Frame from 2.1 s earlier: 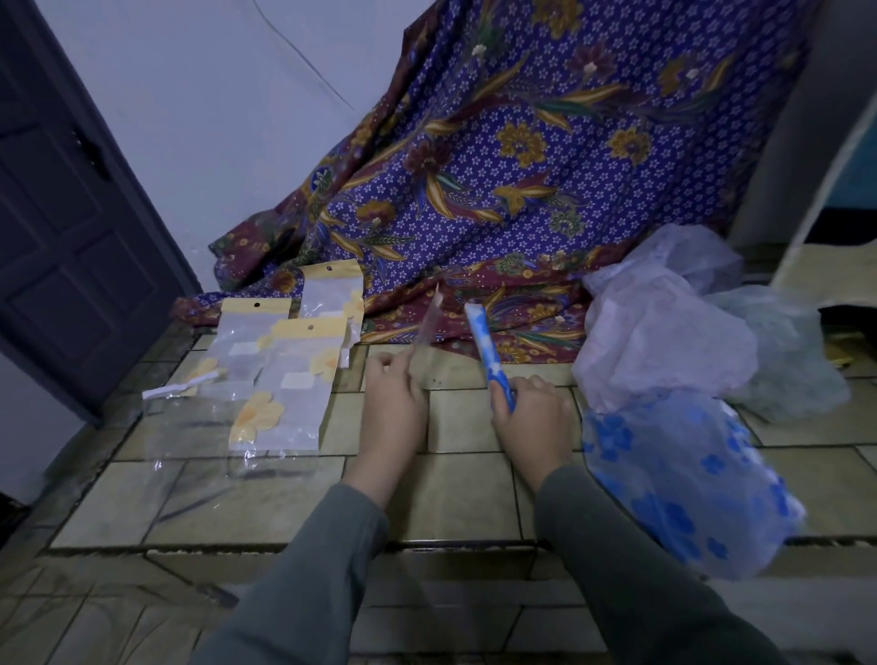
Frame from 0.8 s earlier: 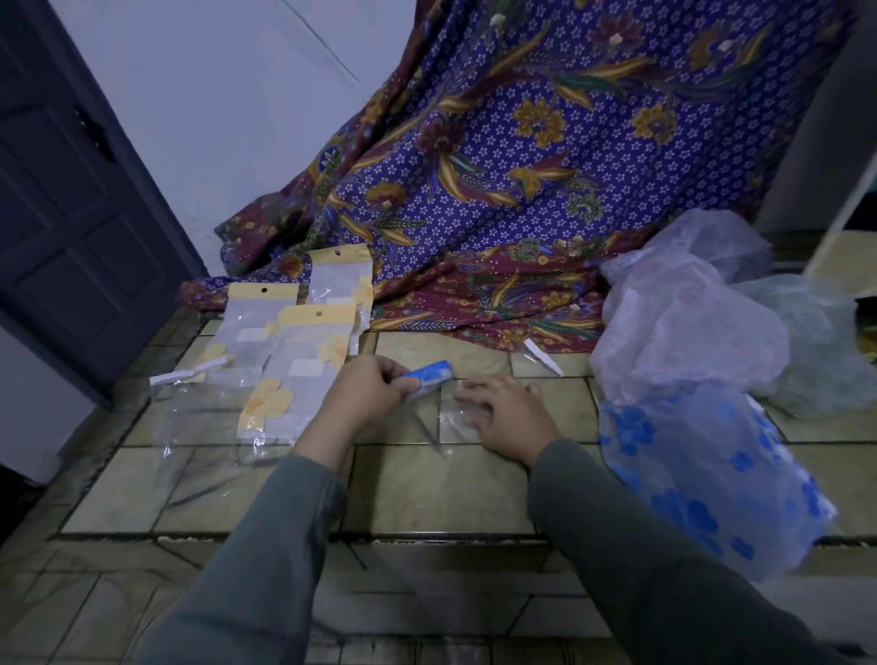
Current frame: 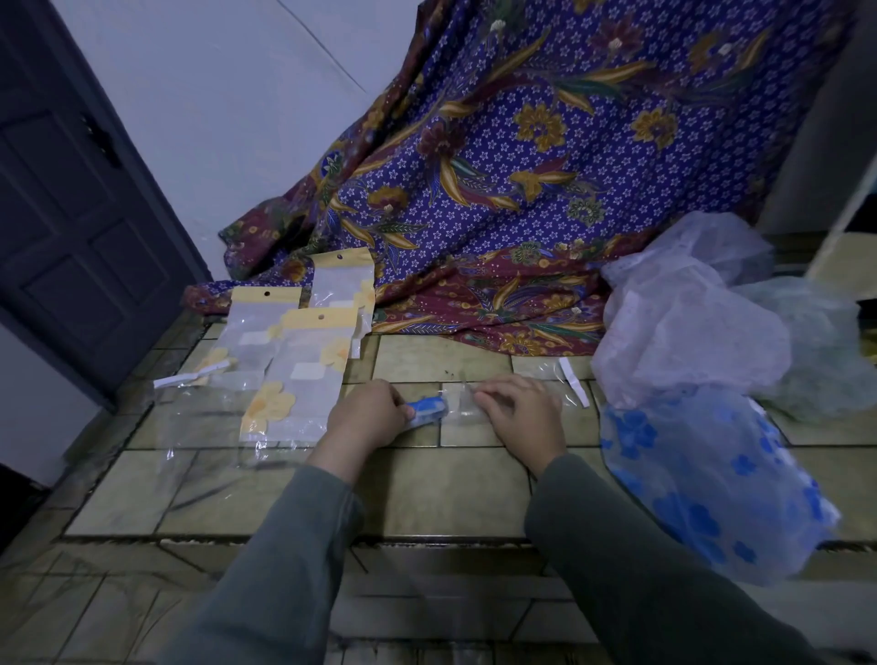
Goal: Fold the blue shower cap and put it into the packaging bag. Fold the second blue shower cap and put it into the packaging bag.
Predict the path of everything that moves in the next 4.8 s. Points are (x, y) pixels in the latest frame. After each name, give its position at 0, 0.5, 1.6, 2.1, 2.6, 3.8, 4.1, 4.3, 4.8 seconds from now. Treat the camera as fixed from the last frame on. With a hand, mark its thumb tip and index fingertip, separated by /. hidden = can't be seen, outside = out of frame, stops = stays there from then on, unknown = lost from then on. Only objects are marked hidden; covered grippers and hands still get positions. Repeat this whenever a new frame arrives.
rolled blue floral shower cap: (418, 411) (461, 408) (500, 392) (486, 339) (474, 339) (481, 339) stops
narrow clear bag with white strip: (510, 395) (515, 386) (501, 390) (487, 341) stops
blue floral shower cap: (715, 479) (715, 479) (715, 479) (715, 479) (715, 479) (621, 423) (579, 413) (564, 393) (517, 355)
pale pink shower cap: (691, 333) (691, 333) (691, 333) (691, 333) (691, 333) (691, 333) (674, 329) (676, 332) (681, 378)
left hand: (410, 404)/(402, 406) (457, 398)/(447, 393) (446, 368)/(451, 371) (429, 389)/(412, 369) (429, 391)/(413, 371) (552, 423)/(529, 397) (520, 413)/(512, 400) (500, 404)/(504, 395) (517, 421)/(494, 352)
right hand: (476, 391)/(473, 390) (474, 398)/(471, 389) (499, 392)/(492, 376) (494, 336)/(492, 320) (476, 340)/(475, 322) (676, 395)/(684, 361) (628, 378)/(634, 365) (613, 352)/(614, 343) (560, 334)/(577, 321)

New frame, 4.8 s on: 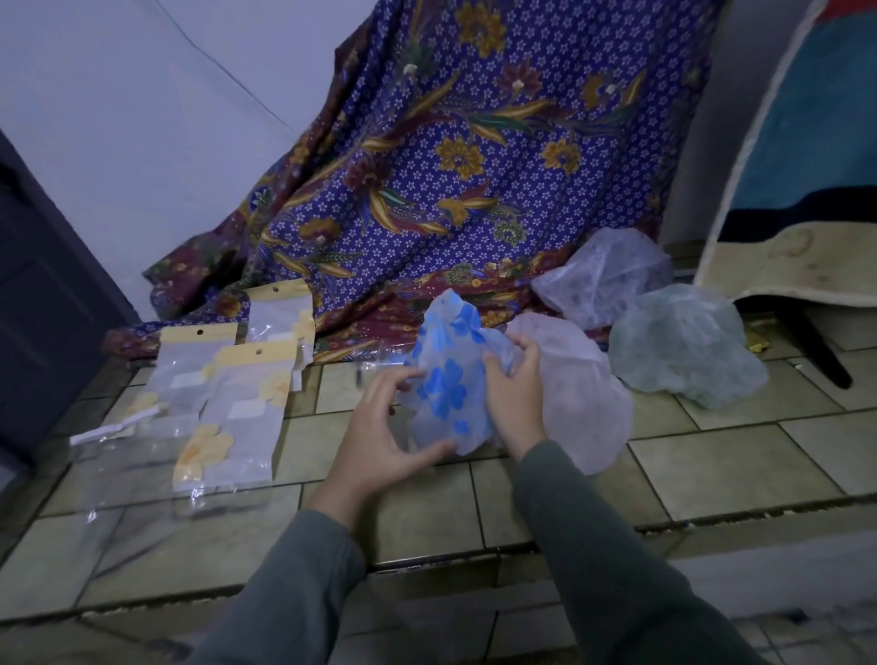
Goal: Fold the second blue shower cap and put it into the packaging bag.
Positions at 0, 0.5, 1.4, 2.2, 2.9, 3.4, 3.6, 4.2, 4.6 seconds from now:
blue floral shower cap: (452, 373) (451, 344) (427, 416) (430, 430) (440, 458) (428, 441) (416, 427) (403, 463) (411, 452)
left hand: (454, 437)/(427, 373) (418, 375)/(417, 360) (388, 342)/(371, 351) (418, 358)/(411, 337) (394, 364)/(382, 360) (384, 357)/(368, 341) (361, 318)/(353, 326) (382, 368)/(370, 369) (373, 366)/(362, 367)
right hand: (489, 350)/(503, 336) (479, 347)/(501, 320) (477, 354)/(476, 371) (437, 335)/(436, 336) (454, 382)/(465, 362) (461, 359)/(455, 356) (460, 352)/(457, 350) (427, 384)/(425, 334) (452, 360)/(453, 373)

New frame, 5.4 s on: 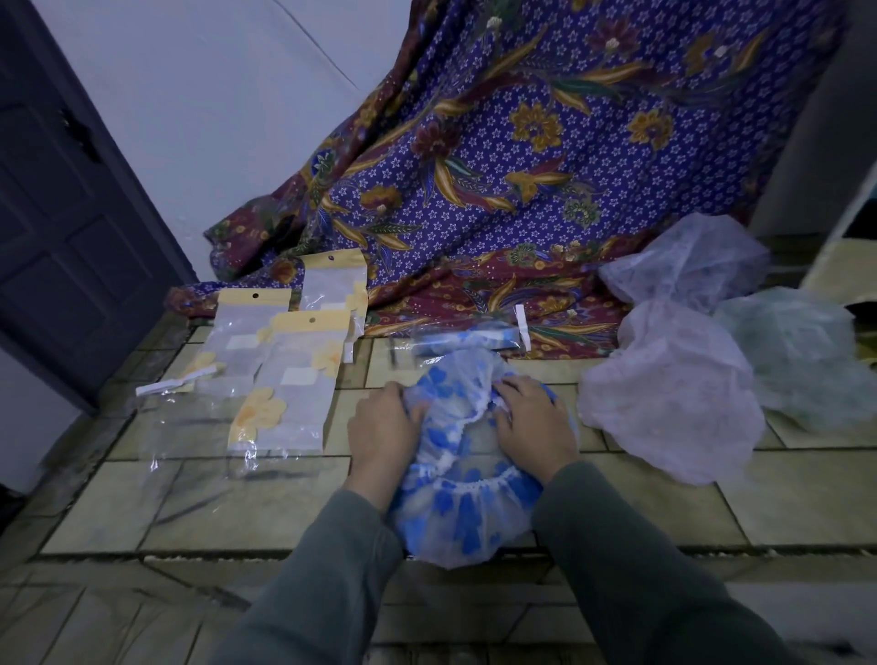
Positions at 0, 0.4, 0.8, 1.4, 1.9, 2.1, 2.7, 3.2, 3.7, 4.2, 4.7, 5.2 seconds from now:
blue floral shower cap: (463, 458) (473, 455) (469, 472) (475, 470) (474, 478) (468, 459) (461, 468) (465, 494) (471, 461) (466, 482) (467, 441) (462, 433)
left hand: (421, 397)/(402, 396) (421, 365)/(424, 362) (435, 402)/(423, 392) (418, 367)/(422, 375) (441, 358)/(437, 376) (427, 343)/(415, 316) (455, 399)/(438, 378) (418, 380)/(415, 393) (434, 365)/(426, 365) (466, 433)/(432, 383) (478, 459)/(434, 398) (478, 490)/(440, 416)
right hand: (498, 403)/(496, 381) (496, 374)/(496, 334) (483, 368)/(487, 363) (520, 354)/(518, 361) (502, 347)/(505, 346) (487, 353)/(495, 316) (475, 397)/(494, 380) (477, 371)/(485, 382) (497, 348)/(503, 355) (467, 423)/(495, 377) (485, 446)/(511, 407) (484, 452)/(495, 442)

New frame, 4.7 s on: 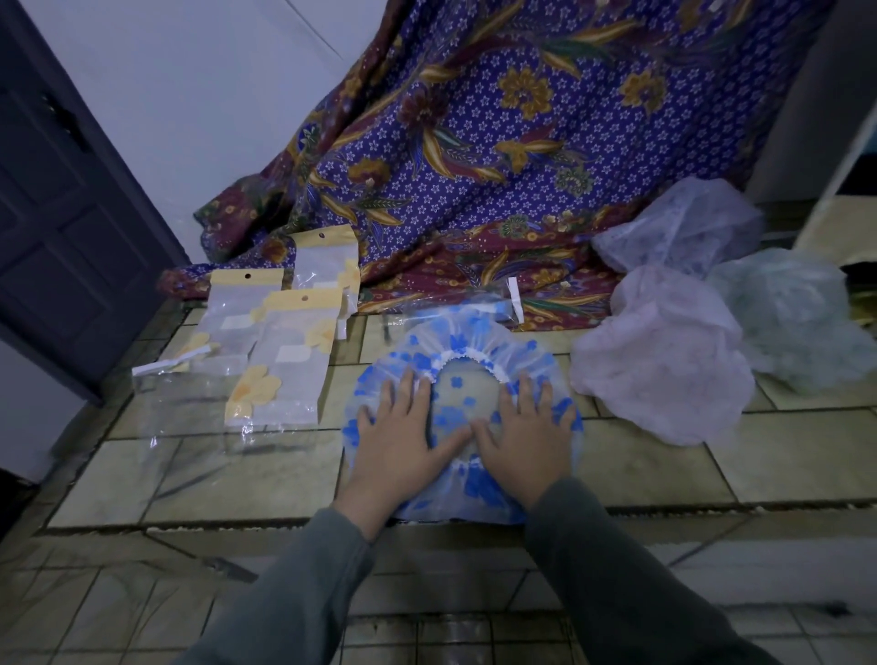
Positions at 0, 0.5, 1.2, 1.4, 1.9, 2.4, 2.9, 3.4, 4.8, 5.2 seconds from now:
blue floral shower cap: (460, 411) (454, 402) (454, 364) (456, 375) (457, 371) (468, 379) (457, 380) (460, 400) (468, 382) (450, 362)
left hand: (470, 427)/(427, 370) (471, 456)/(433, 387) (406, 400)/(407, 404) (403, 376)/(399, 389) (414, 350)/(407, 348) (464, 383)/(457, 355) (457, 404)/(448, 352) (439, 373)/(439, 373) (471, 403)/(456, 358) (463, 397)/(431, 355)
right hand: (478, 415)/(504, 378) (477, 420)/(488, 411) (496, 440)/(497, 400) (511, 384)/(515, 367) (514, 340)/(516, 334) (501, 349)/(510, 338) (467, 383)/(466, 345) (501, 362)/(488, 337) (468, 413)/(464, 373) (473, 438)/(473, 384)

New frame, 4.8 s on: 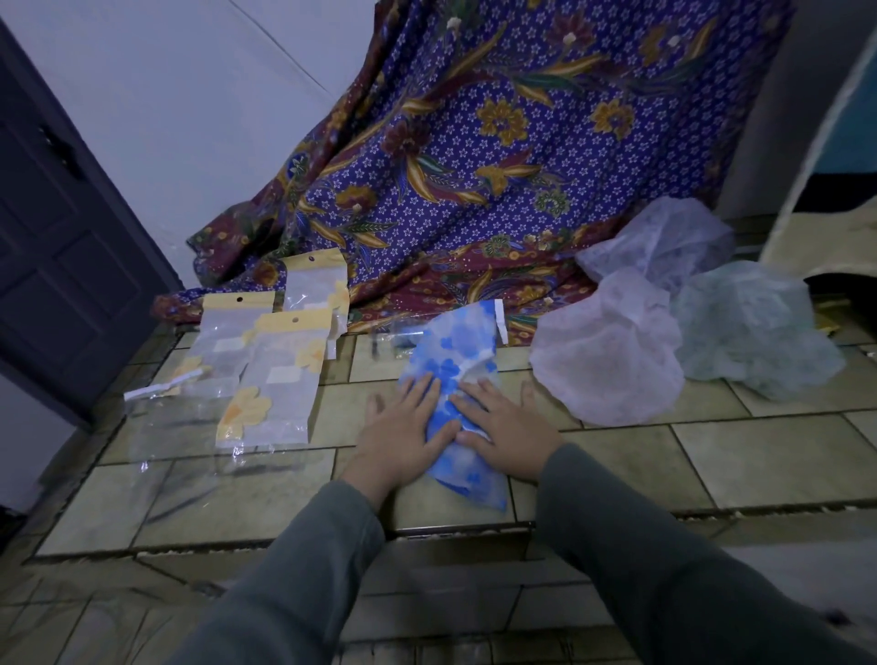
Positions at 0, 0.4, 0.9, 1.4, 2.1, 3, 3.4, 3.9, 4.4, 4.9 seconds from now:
blue floral shower cap: (455, 398) (436, 379) (434, 381) (432, 375) (436, 381) (436, 379) (431, 369) (430, 369) (431, 370) (427, 363)
left hand: (457, 419)/(443, 375) (450, 412)/(419, 373) (466, 484)/(459, 455) (469, 457)/(449, 461) (463, 449)/(451, 458) (465, 470)/(458, 448) (453, 438)/(450, 437) (443, 426)/(434, 434) (439, 439)/(437, 431) (439, 437)/(436, 424)
right hand: (455, 428)/(451, 389) (460, 453)/(460, 399) (466, 481)/(467, 461) (470, 467)/(471, 456) (477, 447)/(478, 443) (471, 456)/(476, 436) (470, 422)/(478, 426) (473, 410)/(484, 417) (471, 424)/(479, 425) (459, 420)/(466, 417)

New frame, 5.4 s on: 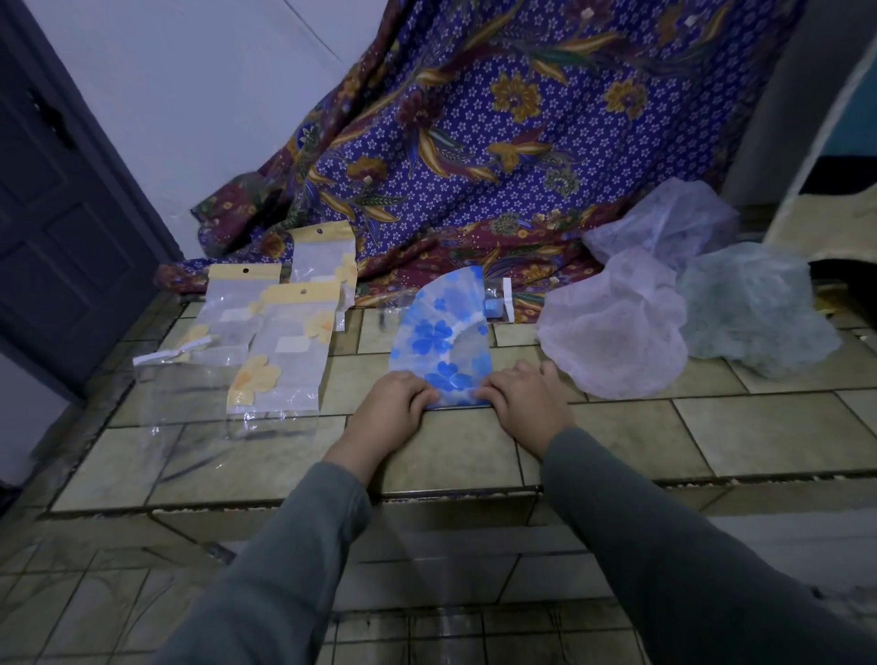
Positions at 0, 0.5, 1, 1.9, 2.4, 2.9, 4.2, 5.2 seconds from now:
left hand: (433, 391)/(433, 399) (431, 390)/(434, 393) (441, 399)/(435, 385) (430, 386)/(426, 389) (438, 397)/(433, 387) (434, 402)/(436, 399) (432, 396)/(433, 383) (422, 373)/(428, 363)
right hand: (477, 383)/(480, 389) (473, 372)/(479, 375) (471, 396)/(472, 377) (475, 377)/(475, 383) (475, 384)/(473, 380) (477, 397)/(477, 394) (475, 389)/(473, 376) (477, 359)/(475, 352)

